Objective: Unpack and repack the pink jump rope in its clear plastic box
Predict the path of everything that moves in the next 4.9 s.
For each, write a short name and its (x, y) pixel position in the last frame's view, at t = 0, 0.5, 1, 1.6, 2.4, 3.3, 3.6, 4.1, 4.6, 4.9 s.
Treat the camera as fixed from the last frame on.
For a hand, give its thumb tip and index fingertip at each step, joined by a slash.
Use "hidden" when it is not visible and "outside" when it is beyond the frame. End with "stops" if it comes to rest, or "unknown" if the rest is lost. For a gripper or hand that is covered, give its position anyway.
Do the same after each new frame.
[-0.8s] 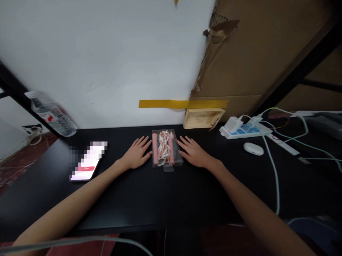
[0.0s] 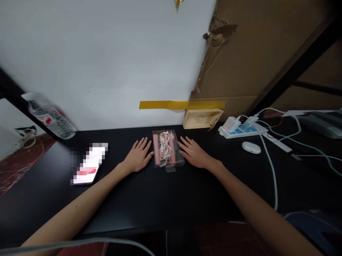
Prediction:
clear plastic box: (168, 149) (168, 149) (165, 149) (160, 147) (161, 147) (158, 148) (158, 147) (158, 149) stops
left hand: (153, 153)/(151, 142) (151, 151)/(151, 142) (156, 156)/(154, 144) (152, 148)/(151, 140) (152, 157)/(155, 140) (163, 161)/(166, 140) (162, 161)/(166, 141) (163, 163)/(167, 143) stops
right hand: (180, 152)/(176, 141) (180, 152)/(176, 142) (180, 150)/(180, 135) (181, 151)/(175, 145) (177, 159)/(177, 137) (177, 161)/(176, 142) (183, 151)/(178, 142) (175, 155)/(170, 146) (176, 150)/(171, 148) (180, 149)/(177, 148)

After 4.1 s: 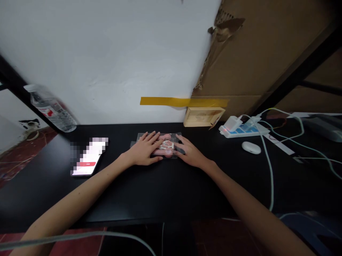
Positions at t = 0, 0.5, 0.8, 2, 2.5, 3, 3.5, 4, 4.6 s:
clear plastic box: (158, 145) (159, 146) (159, 145) (156, 145) (153, 142) (154, 142) (143, 132) (155, 131) (154, 130)
pink beaded jump rope: (160, 145) (161, 145) (167, 145) (175, 148) (178, 145) (178, 144) (190, 145) (166, 152) (171, 150)
left hand: (162, 159)/(166, 139) (163, 159)/(167, 139) (162, 160)/(167, 138) (158, 159)/(163, 138) (154, 154)/(157, 135) (156, 153)/(158, 134) (150, 138)/(147, 129) (157, 134)/(160, 129) (168, 159)/(167, 142)
right hand: (173, 152)/(169, 143) (175, 147)/(170, 144) (179, 146)/(176, 145) (182, 158)/(178, 137) (191, 152)/(184, 139) (180, 152)/(175, 139) (194, 153)/(185, 138) (167, 160)/(162, 147) (175, 156)/(169, 142)

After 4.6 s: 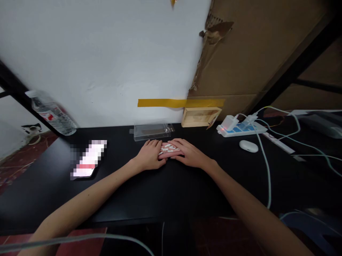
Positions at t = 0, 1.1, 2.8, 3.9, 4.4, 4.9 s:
pink beaded jump rope: (168, 150) (163, 146) (162, 149) stops
left hand: (166, 159)/(165, 143) (163, 147)/(175, 150) (163, 150)/(176, 151) (162, 145)/(178, 148) (162, 145)/(177, 147) (161, 144)/(175, 149)
right hand: (173, 157)/(166, 142) (161, 123)/(156, 122) (170, 117)/(146, 130) (166, 120)/(145, 129) (167, 120)/(146, 128) (168, 119)/(148, 125)

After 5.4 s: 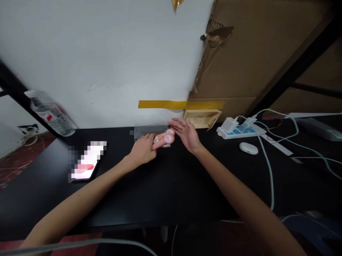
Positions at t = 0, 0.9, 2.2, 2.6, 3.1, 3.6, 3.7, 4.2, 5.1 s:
clear plastic box: (152, 133) (152, 133) (152, 133) (152, 133) (142, 138) (142, 146) (144, 145) (144, 145) (150, 147)
pink beaded jump rope: (162, 140) (165, 151) (166, 153) (160, 153) (173, 152) (180, 147) (180, 148) (176, 150) (172, 148)
left hand: (154, 149)/(158, 141) (158, 156)/(161, 145) (160, 155)/(161, 143) (149, 142)/(152, 136) (145, 140)/(141, 130) (149, 150)/(146, 132) (150, 149)/(147, 132) (151, 145)/(146, 132) (159, 159)/(154, 136)
right hand: (185, 118)/(171, 120) (167, 156)/(165, 141) (165, 162)/(161, 143) (159, 164)/(154, 148) (176, 157)/(169, 148) (183, 158)/(179, 138) (183, 158)/(179, 139) (180, 160)/(176, 142) (179, 145)/(174, 139)

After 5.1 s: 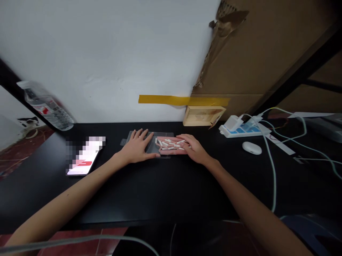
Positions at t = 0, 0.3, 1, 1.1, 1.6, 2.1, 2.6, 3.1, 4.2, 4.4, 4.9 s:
pink beaded jump rope: (173, 145) (170, 145) (166, 143) (165, 143) (166, 146) (163, 147) (162, 145) (160, 146) stops
left hand: (159, 156)/(154, 133) (159, 154)/(155, 133) (152, 156)/(154, 133) unknown
right hand: (180, 143)/(175, 137) (180, 141)/(176, 131) (181, 155)/(178, 136) (180, 154)/(176, 136) (183, 157)/(179, 135) (180, 157)/(176, 137) (176, 158)/(174, 136) (174, 157)/(171, 139) (179, 149)/(174, 140) (185, 154)/(177, 139) (176, 154)/(176, 136)

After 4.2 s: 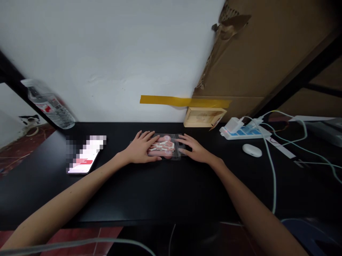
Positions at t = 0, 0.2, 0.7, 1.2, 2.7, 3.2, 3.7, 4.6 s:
clear plastic box: (156, 146) (156, 146) (157, 146) (157, 146) (154, 144) (151, 140) (157, 145) (153, 142)
pink beaded jump rope: (159, 146) (159, 146) (159, 146) (159, 146) (156, 145) (153, 140) (158, 145) (156, 142)
left hand: (161, 160)/(161, 137) (160, 160)/(160, 137) (160, 160)/(160, 137) (160, 159)/(160, 137) (158, 156)/(158, 136) (151, 147)/(156, 134) (156, 156)/(161, 137) (159, 152)/(156, 134)
right hand: (179, 150)/(174, 141) (185, 155)/(178, 140) (177, 155)/(176, 137) (178, 150)/(172, 140) (169, 154)/(170, 135) (177, 153)/(179, 135) (174, 161)/(176, 138) (170, 156)/(170, 136)

